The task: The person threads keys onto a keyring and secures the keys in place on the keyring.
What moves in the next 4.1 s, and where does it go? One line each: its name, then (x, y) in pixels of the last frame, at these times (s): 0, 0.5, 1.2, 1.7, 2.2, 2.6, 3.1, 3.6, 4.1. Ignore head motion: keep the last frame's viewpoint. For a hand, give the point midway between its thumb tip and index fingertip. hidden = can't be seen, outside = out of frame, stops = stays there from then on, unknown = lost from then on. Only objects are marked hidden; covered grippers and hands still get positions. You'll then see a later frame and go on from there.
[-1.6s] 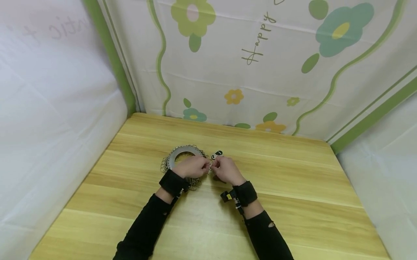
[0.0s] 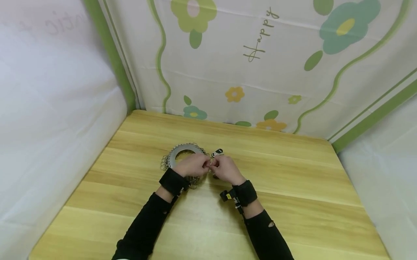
right hand: (211, 169) (209, 167) (211, 167) (211, 167) (212, 167) (211, 168) (214, 173) (215, 181) (216, 183)

